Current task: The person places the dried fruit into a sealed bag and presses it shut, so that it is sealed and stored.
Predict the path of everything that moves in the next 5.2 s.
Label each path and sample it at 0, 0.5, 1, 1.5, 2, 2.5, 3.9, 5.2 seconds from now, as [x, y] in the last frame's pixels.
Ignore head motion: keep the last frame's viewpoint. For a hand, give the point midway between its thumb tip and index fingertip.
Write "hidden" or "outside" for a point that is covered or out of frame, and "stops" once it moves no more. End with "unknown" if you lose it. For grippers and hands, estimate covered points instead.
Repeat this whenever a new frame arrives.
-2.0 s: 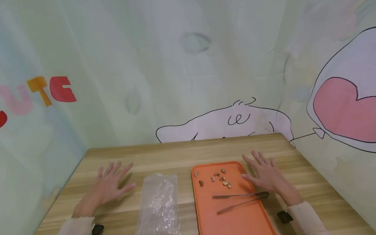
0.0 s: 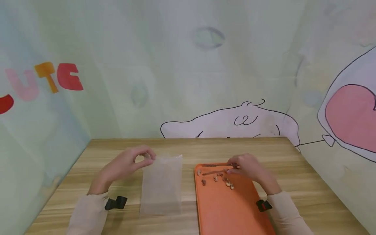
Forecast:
clear zip bag: [162, 185] [166, 174] [171, 174] [174, 174] [173, 174] [172, 175] [178, 170] [176, 169]
metal tongs: [223, 168] [219, 167] [217, 149] [205, 151] [222, 154] [221, 172] [215, 147] [241, 164]
pale dried fruit piece: [199, 173] [199, 171] [195, 147] [183, 168] [168, 194] [166, 195] hidden hidden
left hand: [148, 160] [151, 154] [154, 160] [157, 164] [155, 162] [154, 165] [161, 164] [159, 164]
right hand: [220, 169] [214, 166] [216, 153] [205, 154] [221, 157] [220, 173] [216, 152] [240, 167]

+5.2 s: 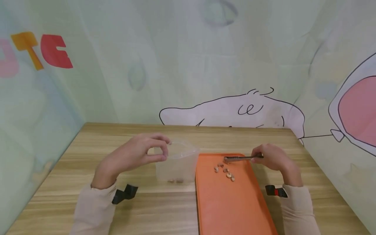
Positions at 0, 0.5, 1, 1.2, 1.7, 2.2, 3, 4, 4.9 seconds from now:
metal tongs: [244, 157] [231, 137] [219, 142] [225, 138] [240, 155] [237, 149] [224, 137] [235, 162] [217, 143]
oval brown dried fruit piece: [226, 161] [208, 133] [192, 143] hidden hidden hidden hidden hidden hidden
reddish dried fruit piece: [220, 165] [220, 165] [220, 165] [220, 165] [220, 165] [217, 148] hidden hidden hidden
right hand: [243, 160] [232, 144] [218, 147] [226, 144] [239, 158] [237, 153] [222, 142] [234, 162] [219, 147]

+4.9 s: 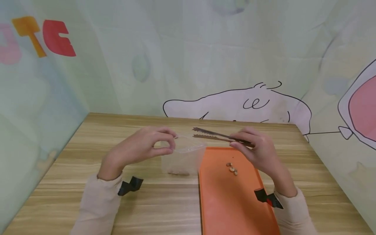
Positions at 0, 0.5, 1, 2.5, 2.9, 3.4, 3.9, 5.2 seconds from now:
metal tongs: [222, 137] [253, 148] [249, 159] [255, 155] [252, 162] [243, 142] [218, 138] [244, 136]
round tan dried fruit piece: [232, 169] [232, 169] [232, 169] [232, 169] [233, 169] [220, 143] [190, 143] hidden
small tan dried fruit piece: [236, 173] [236, 173] [236, 173] [236, 173] [236, 173] [236, 173] [236, 173] [219, 134]
right hand: [224, 142] [250, 150] [248, 160] [252, 156] [251, 163] [241, 144] [221, 142] [243, 139]

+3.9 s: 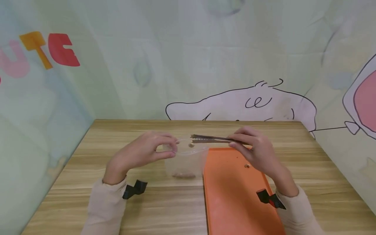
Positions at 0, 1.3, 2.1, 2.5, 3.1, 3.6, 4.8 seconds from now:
clear zip bag: [186, 159] [185, 158] [185, 159] [183, 165] [184, 168] [181, 166] [187, 173]
metal tongs: [219, 139] [244, 136] [245, 152] [251, 183] [254, 187] stops
small tan dried fruit piece: [247, 166] [218, 134] hidden hidden hidden hidden hidden
left hand: [168, 154] [168, 154] [175, 152] [180, 146] [182, 150] [175, 149] [174, 154]
right hand: [222, 142] [245, 138] [242, 154] [245, 182] [204, 154] [190, 147] [196, 156]

